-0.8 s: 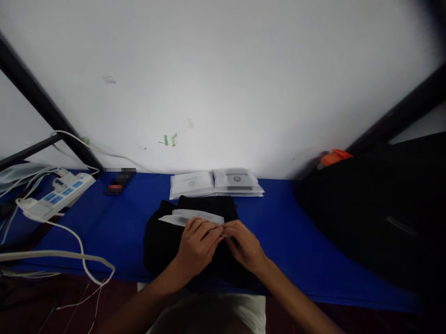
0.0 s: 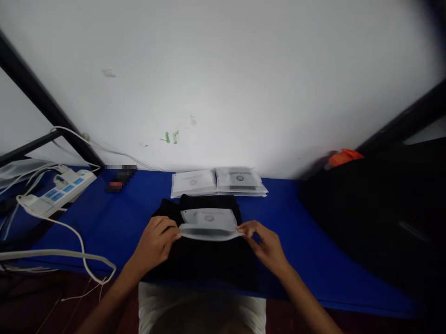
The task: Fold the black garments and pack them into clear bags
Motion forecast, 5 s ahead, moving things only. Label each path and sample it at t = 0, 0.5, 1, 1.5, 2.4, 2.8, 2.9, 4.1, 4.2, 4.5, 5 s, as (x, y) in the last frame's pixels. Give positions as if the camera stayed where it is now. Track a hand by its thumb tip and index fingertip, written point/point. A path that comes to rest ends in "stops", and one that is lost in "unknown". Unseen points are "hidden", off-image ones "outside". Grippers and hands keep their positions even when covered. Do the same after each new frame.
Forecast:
folded black garment: (202, 252) (202, 252) (202, 252) (202, 252) (202, 243) (200, 244) (200, 245) (199, 242) stops
clear plastic bag with logo: (209, 225) (212, 222) (210, 221) (196, 179) stops
left hand: (178, 233)/(181, 233) (198, 230)/(199, 232) (188, 246)/(212, 225) (177, 185)/(189, 178) (193, 251)/(203, 209) (165, 224)/(163, 225) (157, 220)/(154, 216) (162, 228)/(166, 215) (163, 223)/(165, 215) (160, 195)/(159, 198) (178, 226)/(180, 221)
right hand: (247, 232)/(247, 237) (224, 251)/(207, 244) (216, 246)/(205, 239) (238, 262)/(225, 255) (246, 243)/(225, 235) (251, 235)/(234, 232) (252, 234)/(234, 231) (228, 226)/(226, 220) (225, 232)/(224, 224) (225, 236)/(224, 227) (226, 234)/(226, 233)

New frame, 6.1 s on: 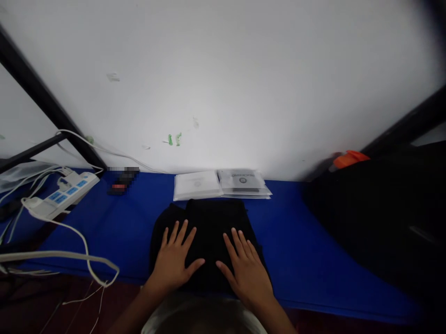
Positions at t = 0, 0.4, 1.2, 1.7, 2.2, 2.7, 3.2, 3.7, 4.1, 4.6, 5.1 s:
clear plastic bag with logo: (242, 180) (242, 181) (212, 229) (202, 226) (213, 227) (212, 232) (213, 223) (203, 181) (196, 182) stops
left hand: (200, 259)/(195, 228) (201, 257)/(196, 228) (199, 243)/(204, 238) (224, 252)/(231, 254) (176, 236)/(184, 237) (200, 251)/(203, 248) (198, 237)/(215, 224) (186, 191)/(199, 182) (215, 243)/(219, 201) (194, 248)/(194, 214) (168, 224)/(174, 213)
right hand: (217, 263)/(222, 234) (249, 203)/(242, 189) (227, 239)/(217, 228) (233, 249)/(222, 246) (251, 243)/(238, 244) (252, 256)/(234, 251) (215, 240)/(205, 230) (234, 293)/(211, 270) (229, 250)/(209, 238) (247, 243)/(227, 232) (251, 241)/(235, 226)

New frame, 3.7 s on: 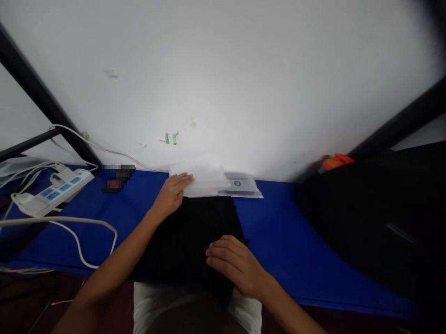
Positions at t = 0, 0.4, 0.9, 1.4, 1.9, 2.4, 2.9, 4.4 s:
folded black garment: (194, 243) (194, 243) (197, 242) (199, 244) (198, 245) (196, 242) (197, 241) (201, 249)
left hand: (182, 189)/(195, 181) (209, 239)/(214, 199) (189, 244)/(189, 212) (164, 221)/(170, 210) (182, 209)/(181, 210) (157, 220)/(158, 210) (167, 202)/(164, 198) (185, 245)/(169, 218)
right hand: (226, 285)/(204, 264) (222, 246)/(203, 234) (240, 240)/(221, 228) (244, 238)/(229, 224) (236, 215)/(229, 210) (220, 223)/(220, 217) (218, 227)/(222, 226) (211, 250)/(218, 226)

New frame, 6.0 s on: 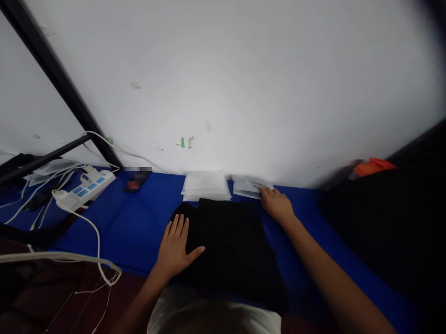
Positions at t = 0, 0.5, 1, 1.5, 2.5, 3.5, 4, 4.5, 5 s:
clear plastic bag with logo: (252, 187) (219, 216) (217, 229) (210, 225) (229, 230) (211, 185) stops
left hand: (202, 246)/(189, 218) (212, 244)/(206, 227) (233, 254)/(237, 250) (238, 248)/(240, 252) (218, 231)/(219, 235) (202, 190)/(208, 186) (234, 267)/(241, 220) (193, 240)/(195, 222) (181, 226)/(185, 219)
right hand: (264, 198)/(261, 190) (242, 231)/(233, 218) (253, 257)/(242, 252) (252, 252)/(241, 250) (231, 251)/(213, 234) (240, 271)/(221, 263) (242, 259)/(225, 241) (269, 250)/(248, 237) (268, 252)/(253, 237)

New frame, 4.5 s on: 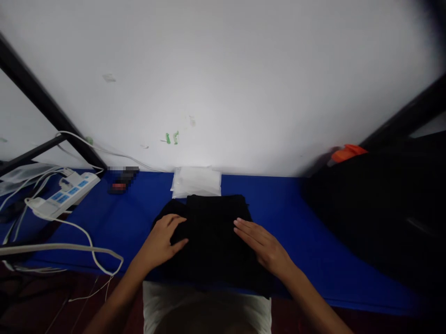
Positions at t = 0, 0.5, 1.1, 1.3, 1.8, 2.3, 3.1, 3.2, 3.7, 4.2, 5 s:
left hand: (183, 237)/(184, 219) (170, 224)/(173, 217) (192, 239)/(193, 232) (192, 213)/(190, 215) (189, 198)/(192, 193) (194, 223)/(195, 213) (186, 267)/(188, 263) (181, 266)/(186, 258) (197, 246)/(182, 218) (204, 244)/(186, 216) (204, 240)/(190, 212)
right hand: (256, 239)/(235, 229) (255, 241)/(240, 228) (245, 241)/(236, 232) (243, 216)/(239, 212) (239, 198)/(236, 194) (217, 225)/(219, 220) (229, 260)/(239, 268) (232, 266)/(241, 278) (217, 241)/(223, 223) (221, 240)/(234, 219) (221, 235)/(233, 215)

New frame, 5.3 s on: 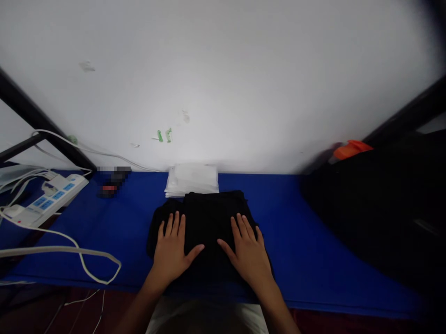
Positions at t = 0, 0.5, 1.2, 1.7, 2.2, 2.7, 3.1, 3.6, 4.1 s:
left hand: (201, 244)/(185, 214) (201, 244)/(185, 215) (200, 245)/(184, 217) (182, 295)/(183, 280) (184, 217)/(186, 207) (184, 248)/(187, 247) (162, 216)/(162, 210) (156, 244)/(155, 227) (149, 218)/(131, 203)
right hand: (219, 239)/(230, 216) (219, 239)/(231, 218) (219, 240)/(229, 218) (229, 290)/(225, 261) (242, 222)/(238, 215) (252, 241)/(248, 239) (244, 244)/(242, 239) (241, 241)/(239, 236) (250, 237)/(247, 232)

